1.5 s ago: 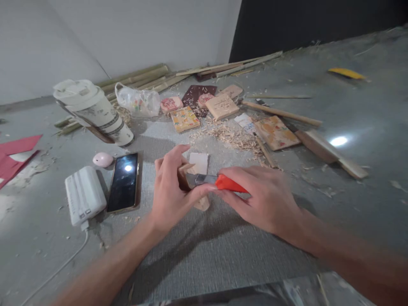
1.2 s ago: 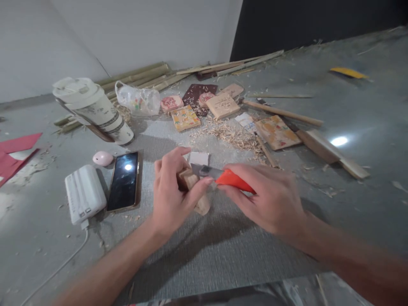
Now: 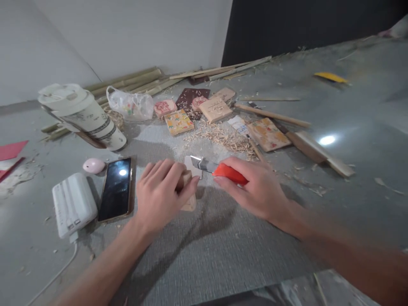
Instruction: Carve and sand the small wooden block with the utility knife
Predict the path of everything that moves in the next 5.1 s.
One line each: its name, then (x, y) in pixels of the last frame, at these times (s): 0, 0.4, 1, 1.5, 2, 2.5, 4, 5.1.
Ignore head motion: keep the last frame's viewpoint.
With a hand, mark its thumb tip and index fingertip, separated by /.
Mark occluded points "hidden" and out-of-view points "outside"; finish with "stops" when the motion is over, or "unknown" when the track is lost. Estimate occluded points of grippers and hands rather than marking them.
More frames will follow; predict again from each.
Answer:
small wooden block: (187, 190) (183, 189) (185, 179) (186, 192) (185, 204) (185, 208) (184, 214) (184, 215)
red utility knife: (224, 172) (224, 172) (223, 173) (222, 178) (221, 182) (218, 189) (214, 194) (214, 195)
left hand: (194, 172)/(184, 180) (201, 176)/(182, 181) (199, 176)/(182, 179) (202, 178)/(180, 190) (199, 182)/(182, 193) (188, 187)/(185, 193) (198, 190)/(188, 194) (202, 192)/(188, 195)
right hand: (214, 176)/(226, 183) (215, 175)/(228, 183) (212, 176)/(228, 183) (210, 184)/(224, 190) (209, 188)/(206, 174) (206, 196)/(208, 192) (208, 202)/(212, 198) (207, 203)/(215, 200)

